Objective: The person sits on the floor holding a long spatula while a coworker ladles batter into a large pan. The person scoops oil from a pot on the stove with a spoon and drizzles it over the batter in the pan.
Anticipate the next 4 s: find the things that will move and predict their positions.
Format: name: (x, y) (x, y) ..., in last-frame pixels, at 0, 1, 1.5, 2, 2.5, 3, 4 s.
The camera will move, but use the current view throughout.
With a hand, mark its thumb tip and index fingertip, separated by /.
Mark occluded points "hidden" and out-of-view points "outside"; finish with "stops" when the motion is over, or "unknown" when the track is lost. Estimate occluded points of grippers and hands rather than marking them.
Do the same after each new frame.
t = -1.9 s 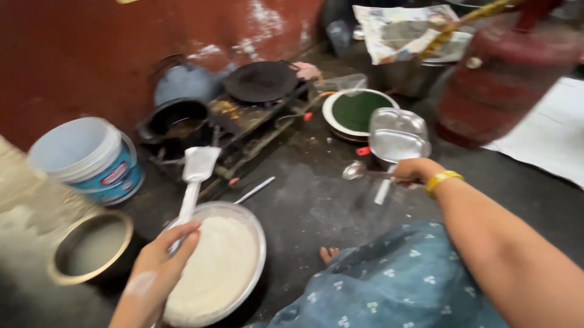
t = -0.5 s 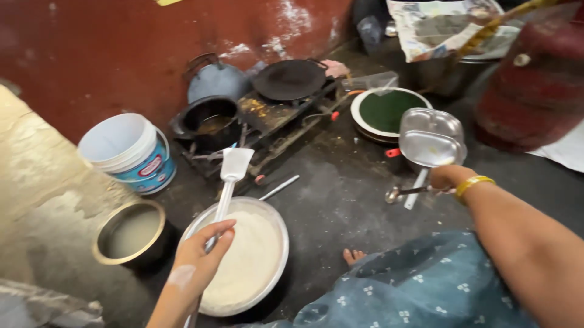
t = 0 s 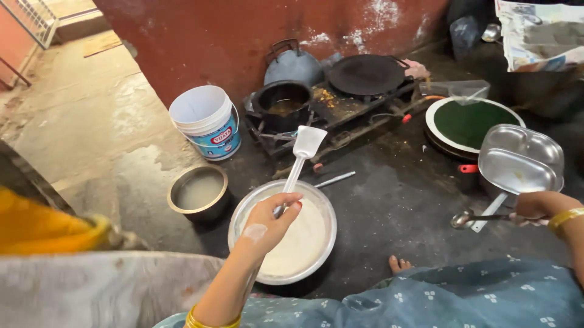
long steel spatula: (281, 206) (281, 204) (274, 197) (257, 179) (253, 184) (230, 241) (224, 249)
small steel ladle spoon: (491, 218) (492, 219) (474, 213) (429, 201) (411, 199) (411, 199) (421, 198)
left hand: (297, 207)/(299, 198) (298, 204)/(300, 195) (292, 197)/(293, 189) (275, 174)/(278, 166) (271, 177)/(273, 167) (240, 242)/(246, 241) (236, 252)/(229, 247)
right hand: (512, 217)/(529, 223) (518, 220)/(529, 227) (498, 213)/(510, 216) (445, 200)/(463, 204) (426, 197)/(443, 200) (427, 196)/(444, 197) (438, 196)/(457, 199)

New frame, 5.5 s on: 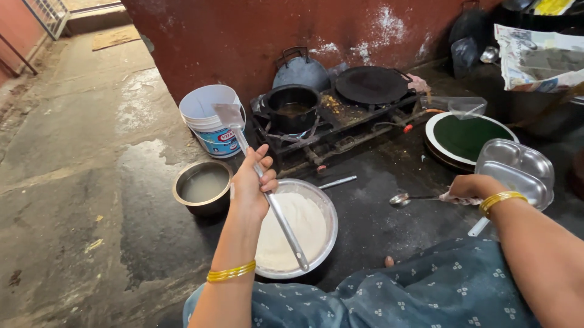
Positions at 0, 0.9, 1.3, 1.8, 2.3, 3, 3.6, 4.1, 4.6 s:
long steel spatula: (262, 180) (253, 177) (236, 168) (231, 180) (219, 182) (189, 210) (249, 175) (255, 180) (255, 178)
small steel ladle spoon: (424, 198) (422, 199) (423, 197) (408, 194) (406, 190) (416, 170) (439, 185) (445, 193) (477, 207)
left hand: (246, 148)/(265, 148) (244, 148)/(259, 149) (227, 148)/(243, 145) (221, 165)/(234, 150) (208, 163)/(222, 153) (172, 186)/(182, 174) (234, 153)/(245, 141) (247, 157)/(252, 143) (249, 150)/(255, 146)
right hand: (439, 199)/(456, 204) (438, 199)/(456, 203) (442, 197)/(456, 200) (421, 193)/(438, 197) (424, 191)/(439, 194) (423, 178)/(430, 185) (449, 188)/(451, 192) (465, 202)/(469, 207) (495, 215)/(503, 221)

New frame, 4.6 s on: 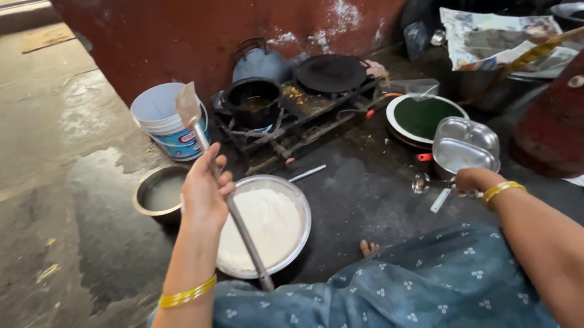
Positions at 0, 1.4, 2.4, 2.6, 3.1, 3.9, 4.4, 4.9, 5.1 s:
long steel spatula: (220, 180) (217, 194) (227, 191) (227, 189) (215, 191) (203, 197) (215, 189) (202, 199) (197, 206)
small steel ladle spoon: (440, 186) (444, 195) (382, 181) (380, 182) (390, 182) (394, 185) (394, 180) (399, 180) (409, 181)
left hand: (210, 151)/(217, 146) (208, 164)/(216, 159) (216, 160)/(223, 156) (217, 158)/(222, 156) (206, 160)/(211, 157) (196, 166)/(201, 161) (201, 156)/(207, 152) (191, 165)/(197, 160) (185, 172)/(191, 168)
right hand: (457, 191)/(464, 196) (468, 202)/(468, 203) (400, 187)/(401, 186) (399, 184)/(395, 184) (411, 188)/(414, 189) (411, 189)/(414, 190) (411, 179)/(418, 185) (418, 182)/(423, 187) (429, 185)/(433, 189)

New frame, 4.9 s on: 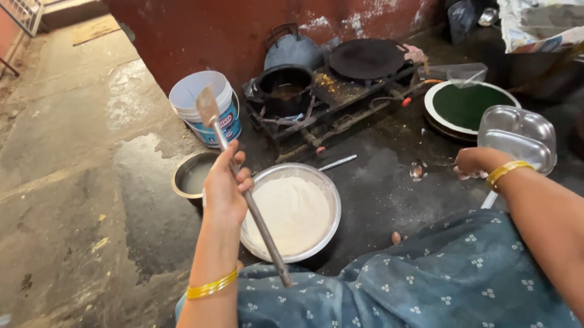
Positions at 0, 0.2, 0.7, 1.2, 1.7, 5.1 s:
long steel spatula: (239, 180) (235, 186) (237, 171) (277, 157) (279, 161) (261, 177)
small steel ladle spoon: (438, 169) (450, 171) (475, 177) (489, 198) (495, 201) hidden
left hand: (230, 147)/(235, 143) (224, 154)/(229, 150) (231, 149)/(237, 145) (276, 139)/(283, 137) (278, 141)/(285, 139) (252, 141)/(258, 137)
right hand: (460, 173)/(466, 177) (473, 175)/(477, 181) (500, 182)/(492, 181) (513, 197)/(510, 205) (516, 198)/(513, 206) unknown

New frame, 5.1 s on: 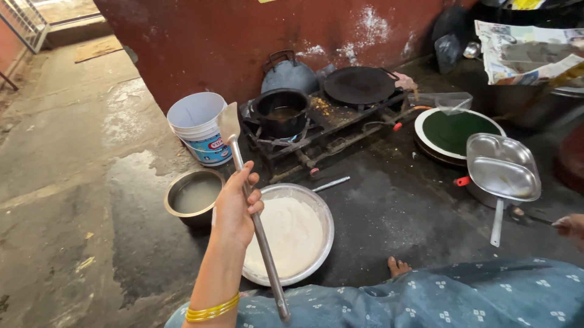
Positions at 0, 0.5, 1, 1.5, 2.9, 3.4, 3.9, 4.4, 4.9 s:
long steel spatula: (252, 205) (250, 204) (252, 204) (256, 206) (257, 205) (253, 204) (257, 198) (264, 198) (267, 202)
small steel ladle spoon: hidden (491, 213) (503, 229) (506, 232) (525, 234) hidden hidden hidden (516, 216)
left hand: (244, 169)/(250, 164) (243, 169)/(249, 165) (245, 169)/(251, 166) (249, 169)/(254, 165) (249, 167)/(255, 165) (246, 167)/(251, 163) (250, 161)/(253, 160) (259, 161)/(264, 158) (262, 166)/(266, 162)

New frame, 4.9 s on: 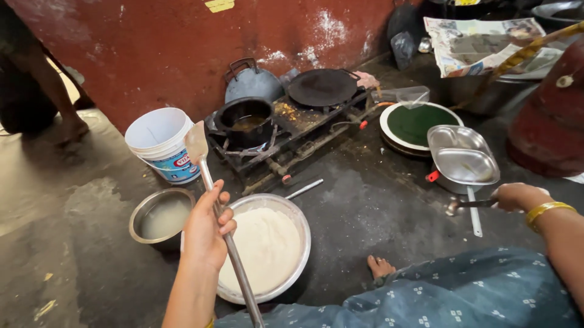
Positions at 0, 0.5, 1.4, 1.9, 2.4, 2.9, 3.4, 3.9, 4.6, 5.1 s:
long steel spatula: (224, 226) (235, 220) (228, 222) (225, 223) (232, 216) (235, 209) (234, 211) (234, 213) (234, 214) (228, 215)
small steel ladle spoon: (476, 203) (478, 211) (491, 209) (514, 204) (475, 202) (473, 204) (484, 201) (502, 201) (491, 196) (480, 203)
left hand: (213, 188)/(220, 183) (228, 186)/(234, 182) (219, 186)/(225, 181) (215, 186)/(222, 181) (223, 186)/(230, 182) (230, 185)/(237, 180) (230, 185)/(236, 180) (229, 185)/(235, 180) (229, 185)/(235, 181) (222, 186)/(228, 181)
right hand: (496, 206)/(486, 205) (497, 212)/(496, 211) (521, 211)/(519, 212) (531, 202)/(531, 201) (494, 197)/(496, 196) (489, 196)/(494, 194) (496, 195)/(507, 193) (511, 199)/(522, 197) (507, 198)/(520, 197) (496, 200)/(507, 198)

